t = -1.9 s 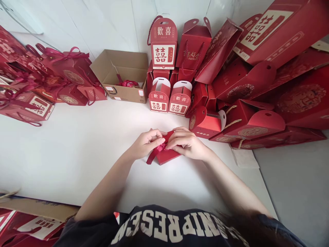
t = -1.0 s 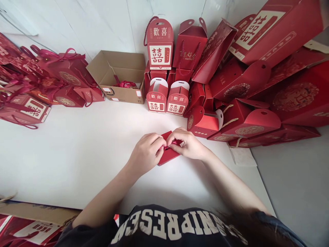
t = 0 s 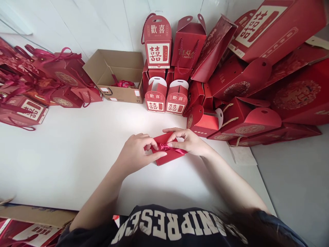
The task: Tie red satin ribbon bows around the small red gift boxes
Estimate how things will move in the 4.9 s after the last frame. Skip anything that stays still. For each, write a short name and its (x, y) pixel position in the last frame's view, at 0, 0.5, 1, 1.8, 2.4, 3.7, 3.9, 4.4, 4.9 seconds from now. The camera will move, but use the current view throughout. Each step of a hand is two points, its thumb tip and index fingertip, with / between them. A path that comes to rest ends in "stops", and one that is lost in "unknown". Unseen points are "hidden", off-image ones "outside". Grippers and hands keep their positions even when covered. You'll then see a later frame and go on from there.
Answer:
left hand: (164, 152)/(156, 151) (161, 148)/(157, 154) (153, 150)/(152, 152) (156, 148)/(163, 144) (156, 141)/(153, 147) (160, 147)/(159, 148) (160, 146)/(156, 150) (158, 141)/(154, 150) (159, 140)/(152, 149)
right hand: (169, 145)/(167, 145) (173, 144)/(175, 146) (180, 141)/(183, 143) (174, 146)/(170, 146) (179, 157)/(179, 162) (173, 144)/(174, 147) (173, 143)/(172, 144) (173, 139)/(173, 143) (171, 142)/(173, 143)

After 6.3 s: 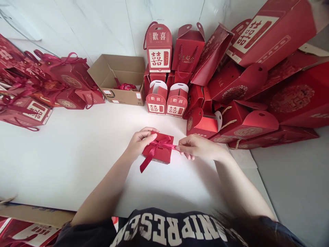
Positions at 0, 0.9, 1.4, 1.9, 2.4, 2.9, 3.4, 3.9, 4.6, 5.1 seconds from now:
small red gift box: (160, 148) (159, 153) (158, 149) (167, 150) (160, 147) stops
red satin ribbon: (157, 143) (156, 147) (157, 144) (164, 147) (156, 150) (164, 145) (160, 145) stops
left hand: (157, 135)/(151, 146) (159, 136)/(159, 145) (155, 133)/(155, 143) (160, 140)/(155, 151) (160, 141)/(151, 145) (160, 146)/(148, 146) (156, 141)/(152, 149) (158, 140)/(148, 149) (156, 139)/(152, 149) (156, 137)/(147, 148)
right hand: (178, 149)/(185, 157) (167, 149)/(170, 153) (172, 146)/(175, 150) (177, 135)/(180, 146) (163, 172)/(157, 156) (176, 158)/(174, 163) (179, 139)/(174, 134) (176, 149)/(188, 152) (170, 137)/(165, 137) (169, 140)/(172, 149)

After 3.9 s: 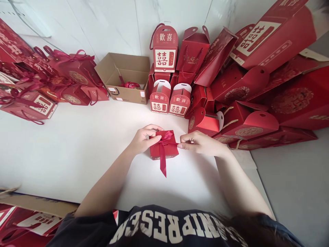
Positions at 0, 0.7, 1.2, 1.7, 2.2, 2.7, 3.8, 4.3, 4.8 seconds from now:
left hand: (161, 137)/(151, 145) (159, 136)/(155, 145) (159, 134)/(150, 144) (157, 131)/(152, 141) (165, 139)/(161, 143) (163, 138)/(164, 143) (164, 139)/(158, 144) (166, 145)/(153, 146) (166, 143)/(164, 143)
right hand: (178, 146)/(190, 149) (173, 134)/(168, 134) (172, 136)/(174, 146) (174, 135)/(177, 145) (174, 136)/(178, 146) (177, 128)/(173, 129) (161, 163)/(159, 156) (175, 138)/(171, 136) (171, 138)/(167, 134)

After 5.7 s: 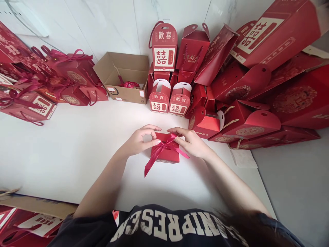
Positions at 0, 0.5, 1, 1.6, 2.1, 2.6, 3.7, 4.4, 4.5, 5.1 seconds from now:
small red gift box: (166, 148) (165, 148) (167, 148) (170, 147) (169, 148) (166, 147) (159, 143) (163, 143) (164, 143) (166, 143)
red satin ribbon: (164, 145) (167, 146) (168, 145) (170, 145) (167, 145) (164, 144) (155, 140) (161, 138) (162, 140) (164, 139)
left hand: (160, 141)/(154, 143) (165, 143)/(162, 143) (167, 144)/(165, 144) (168, 146)/(167, 146) (160, 143)/(158, 141) (155, 138)/(150, 141) (153, 134)/(142, 141) (156, 134)/(147, 143) (157, 135)/(148, 143) (161, 139)/(153, 145)
right hand: (172, 137)/(167, 133) (172, 143)/(175, 147) (173, 136)/(178, 145) (171, 136)/(177, 140) (172, 139)/(176, 143) (172, 140)/(176, 143) (174, 149)/(178, 155) (181, 137)/(185, 143) (183, 136)/(188, 141) (188, 137)/(191, 142)

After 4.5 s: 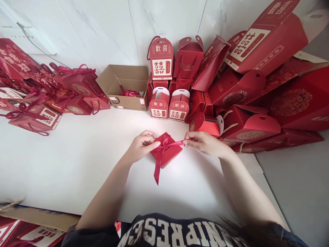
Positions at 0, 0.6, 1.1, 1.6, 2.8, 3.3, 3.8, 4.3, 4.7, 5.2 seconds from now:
small red gift box: (166, 150) (168, 149) (168, 147) (168, 154) (168, 153) (171, 154) (168, 153) (165, 152) (164, 148) (166, 151)
red satin ribbon: (163, 147) (165, 146) (165, 145) (165, 153) (166, 151) (167, 154) (166, 150) (164, 148) (163, 145) (165, 148)
left hand: (158, 142)/(149, 151) (162, 146)/(155, 152) (161, 144)/(156, 152) (164, 150)/(157, 157) (163, 153)/(154, 153) (165, 161)/(158, 155) (160, 147)/(152, 153) (158, 144)/(148, 151) (157, 139)/(148, 149) (158, 140)/(152, 145)
right hand: (184, 142)/(189, 147) (189, 143)/(192, 148) (185, 139)/(181, 136) (169, 153)/(170, 152) (187, 153)/(183, 146) (174, 144)/(177, 151) (176, 146)/(180, 155) (175, 144)/(179, 155) (177, 143)/(182, 153) (177, 147)/(181, 157)

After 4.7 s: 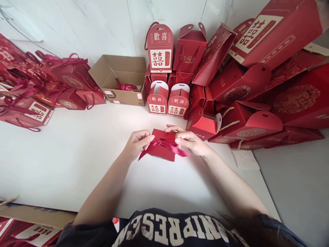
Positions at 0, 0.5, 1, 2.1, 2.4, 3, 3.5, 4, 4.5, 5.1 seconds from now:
small red gift box: (162, 145) (164, 149) (163, 149) (166, 151) (167, 151) (168, 147) (162, 149) (164, 151) stops
red satin ribbon: (161, 142) (163, 145) (163, 146) (166, 148) (166, 148) (167, 149) (167, 148) (167, 148) (166, 149) (164, 149)
left hand: (155, 136)/(145, 146) (156, 137)/(149, 143) (150, 148)/(143, 156) (155, 160)/(146, 168) (154, 180)/(141, 183) (158, 146)/(154, 148) (163, 150)/(149, 153) (163, 148)/(147, 150) (163, 148)/(147, 150) (165, 149)/(152, 152)
right hand: (176, 140)/(180, 150) (175, 144)/(179, 154) (174, 142)/(176, 149) (175, 132)/(179, 145) (178, 132)/(178, 145) (159, 176)/(162, 177) (170, 178)/(163, 179) (194, 179)/(194, 185) (180, 158)/(189, 165) (166, 178)/(169, 181)

